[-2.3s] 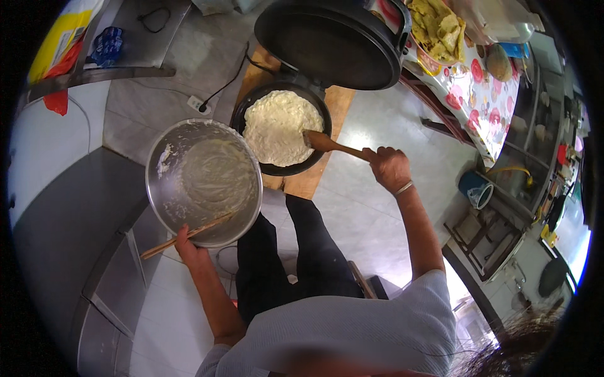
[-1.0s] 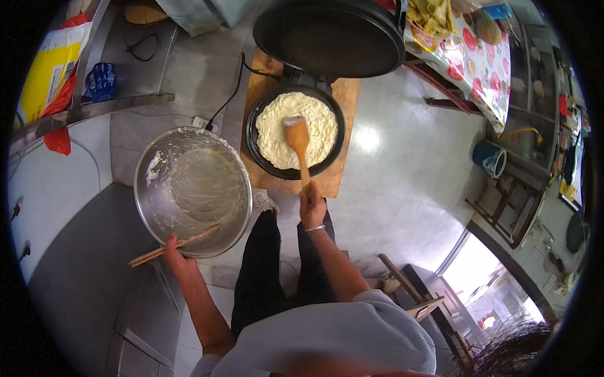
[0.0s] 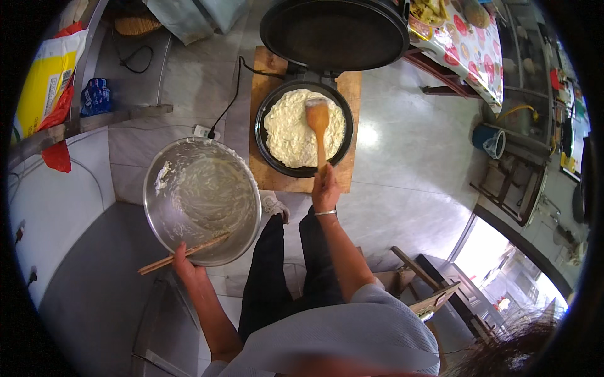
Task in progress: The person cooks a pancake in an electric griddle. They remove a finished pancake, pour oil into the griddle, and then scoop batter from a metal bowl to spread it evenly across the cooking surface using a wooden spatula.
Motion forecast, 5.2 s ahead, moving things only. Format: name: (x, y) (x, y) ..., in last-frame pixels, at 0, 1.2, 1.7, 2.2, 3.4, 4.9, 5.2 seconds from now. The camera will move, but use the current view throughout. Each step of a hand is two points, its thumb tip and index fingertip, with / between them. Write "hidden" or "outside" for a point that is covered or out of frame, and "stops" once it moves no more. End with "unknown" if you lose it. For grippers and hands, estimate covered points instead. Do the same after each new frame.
large metal mixing bowl: (202, 202) (207, 206) (222, 211) (234, 214) (219, 230) (218, 221) (220, 217)
wooden spatula: (320, 137) (330, 161) (358, 123) (346, 126) (271, 117) (309, 93) (330, 127)
pair of wooden chopsticks: (184, 254) (192, 259) (215, 267) (231, 271) (225, 281) (218, 276) (221, 273)
left hand: (180, 243)/(179, 237) (189, 248)/(187, 242) (209, 257)/(208, 250) (225, 261)/(223, 254) (216, 273)/(216, 266) (210, 266)/(209, 260) (215, 263)/(213, 258)
right hand: (315, 175)/(326, 162) (356, 196)/(358, 181) (395, 123)/(386, 121) (370, 110)/(370, 112) (289, 108)/(294, 108) (346, 79)/(345, 81) (368, 132)/(362, 127)

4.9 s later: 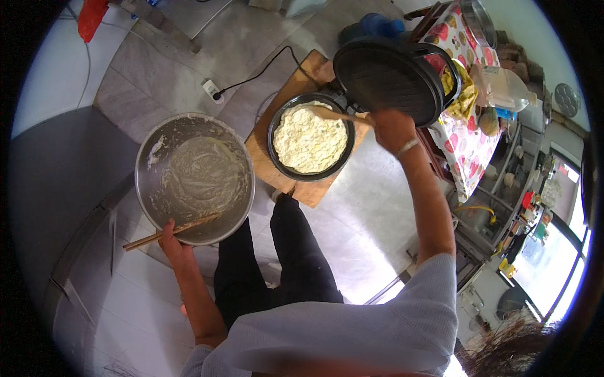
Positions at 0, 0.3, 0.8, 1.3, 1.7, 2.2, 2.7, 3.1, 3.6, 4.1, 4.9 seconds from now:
large metal mixing bowl: (195, 179) (200, 176) (211, 178) (216, 177) (215, 173) (218, 172) (221, 169) (203, 155) (189, 147) (184, 150) (184, 153)
wooden spatula: (342, 116) (334, 149) (324, 145) (332, 146) (327, 140) (339, 157) (342, 172) (322, 177) (309, 164) (310, 163) (284, 163)
pair of wooden chopsticks: (171, 232) (177, 230) (189, 231) (192, 231) (190, 227) (193, 225) (191, 222) (164, 204) (143, 189) (140, 191) (141, 194)
left hand: (169, 218)/(167, 213) (177, 218)/(174, 213) (187, 218)/(184, 213) (192, 218)/(188, 212) (189, 214)/(186, 208) (194, 213)/(189, 206) (192, 209)/(187, 201) (164, 192)/(163, 186) (146, 178)/(146, 172) (142, 179)/(142, 173) (145, 183)/(143, 174)
right hand: (376, 123)/(374, 123) (362, 169)/(360, 163) (343, 174)/(341, 168) (346, 177)/(345, 170) (341, 168)/(347, 156) (351, 187)/(357, 177) (348, 201)/(355, 194) (310, 206)/(319, 204) (284, 196)/(303, 186) (285, 192)/(303, 184) (279, 201)/(291, 187)

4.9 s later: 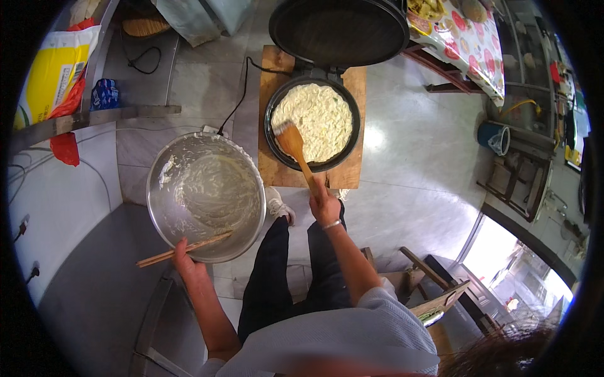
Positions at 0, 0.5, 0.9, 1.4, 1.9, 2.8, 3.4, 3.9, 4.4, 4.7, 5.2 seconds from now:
large metal mixing bowl: (206, 197) (214, 196) (223, 195) (229, 194) (231, 199) (234, 198) (235, 200) (235, 199) (228, 201) stops
wooden spatula: (300, 158) (317, 158) (340, 157) (345, 163) (356, 161) (334, 136) (329, 134) (336, 130) (330, 124) (328, 128) (322, 114)
pair of wooden chopsticks: (185, 249) (187, 249) (190, 253) (202, 256) (212, 264) (217, 262) (220, 261) (219, 260) (212, 259) stops
left hand: (183, 239)/(181, 232) (186, 239)/(183, 232) (192, 241)/(183, 233) (203, 244)/(191, 238) (213, 251)/(199, 245) (215, 247)/(202, 241) (218, 247)/(208, 243) (216, 247)/(207, 245) (211, 248)/(199, 243) stops
right hand: (315, 196)/(318, 178) (325, 197)/(332, 178) (348, 198)/(355, 180) (363, 195)/(364, 177) (377, 187)/(378, 169) (368, 149)/(366, 136) (364, 141)/(361, 126) (354, 160)/(358, 147) (344, 158)/(348, 145) (346, 157)/(350, 144) (338, 145)/(344, 132)

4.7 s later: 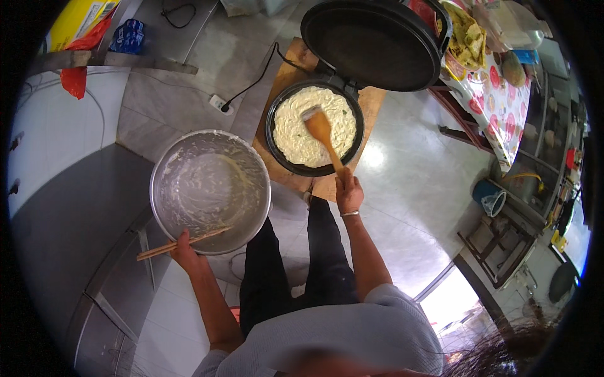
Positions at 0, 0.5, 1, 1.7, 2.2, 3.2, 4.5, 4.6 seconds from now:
large metal mixing bowl: (210, 192) (211, 192) (214, 191) (213, 192) (214, 190) (215, 189) (188, 172) (186, 173)
wooden spatula: (328, 145) (327, 131) (307, 137) (333, 165) (335, 170) (320, 179) (315, 187) (319, 184)
pair of wooden chopsticks: (183, 243) (185, 243) (185, 242) (185, 243) (183, 243) (183, 243) (152, 221) (151, 222)
left hand: (185, 232)/(176, 223) (186, 231)/(176, 224) (186, 231)/(176, 223) (186, 232)/(176, 224) (184, 232)/(174, 224) (184, 231)/(174, 223) (152, 212)/(146, 201) (152, 212)/(145, 200)
right hand: (337, 179)/(345, 168) (332, 166)/(342, 155) (321, 170)/(330, 159) (343, 199)/(350, 187) (347, 205)/(355, 192) (343, 208)/(348, 195) (300, 222)/(316, 216) (302, 218)/(318, 213)

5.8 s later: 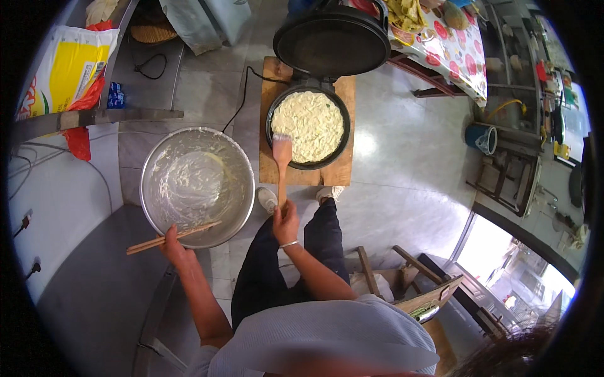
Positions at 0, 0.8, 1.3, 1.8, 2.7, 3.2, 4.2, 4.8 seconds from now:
large metal mixing bowl: (197, 188) (199, 188) (201, 188) (206, 173) (266, 124) (278, 130) (267, 130) (277, 121)
wooden spatula: (282, 172) (317, 157) (341, 154) (290, 185) (305, 122) (314, 130) (305, 151) (314, 149)
pair of wooden chopsticks: (174, 238) (171, 238) (171, 241) (173, 233) (243, 218) (273, 228) (259, 232) (262, 213)
left hand: (173, 227)/(164, 219) (170, 228)/(162, 220) (173, 229)/(166, 224) (179, 214)/(175, 230) (237, 177)/(236, 198) (263, 185)/(260, 210) (241, 188)/(245, 209) (248, 171)/(254, 195)
right hand: (277, 206)/(287, 199) (315, 195)/(316, 188) (338, 207)/(339, 196) (324, 219)/(327, 200) (339, 173)/(334, 152) (340, 169)/(339, 161) (329, 185)/(325, 178) (335, 187)/(331, 174)

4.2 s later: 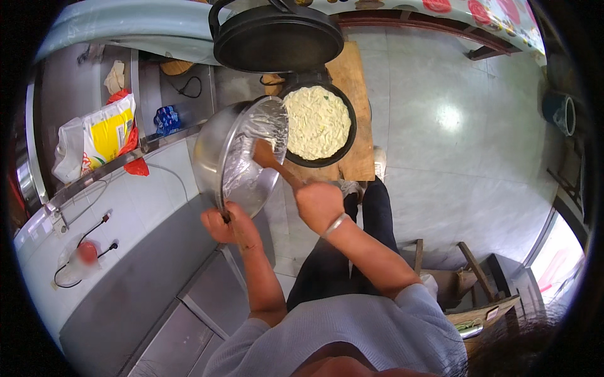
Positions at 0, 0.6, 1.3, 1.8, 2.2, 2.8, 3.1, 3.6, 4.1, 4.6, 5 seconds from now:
large metal mixing bowl: (243, 158) (246, 151) (246, 146) (250, 150) (232, 156) (247, 183) (245, 200) (287, 229) (320, 228) (393, 187) (486, 63)
wooden spatula: (278, 167) (295, 160) (291, 172) (289, 158) (331, 162) (342, 149) (318, 141) (341, 139) (358, 176) (430, 188) (513, 91)
pair of wooden chopsticks: (237, 230) (236, 219) (234, 218) (245, 213) (219, 212) (231, 231) (237, 245) (294, 282) (336, 273) (378, 250) (434, 110)
left hand: (225, 203)/(227, 216) (226, 193)/(229, 208) (226, 186)/(228, 200) (231, 190)/(234, 201) (214, 195)/(218, 208) (232, 221)/(229, 220) (237, 237)/(235, 236) (296, 270)/(291, 269) (332, 266)/(331, 267) (380, 235)/(371, 232) (459, 97)/(446, 99)
right hand: (303, 193)/(302, 187) (319, 192)/(316, 180) (319, 208)/(311, 193) (315, 189)/(309, 175) (350, 197)/(349, 182) (366, 183)/(368, 167) (357, 171)/(355, 152) (383, 155)/(375, 136) (401, 183)/(387, 168) (472, 208)/(468, 193) (557, 118)/(549, 132)

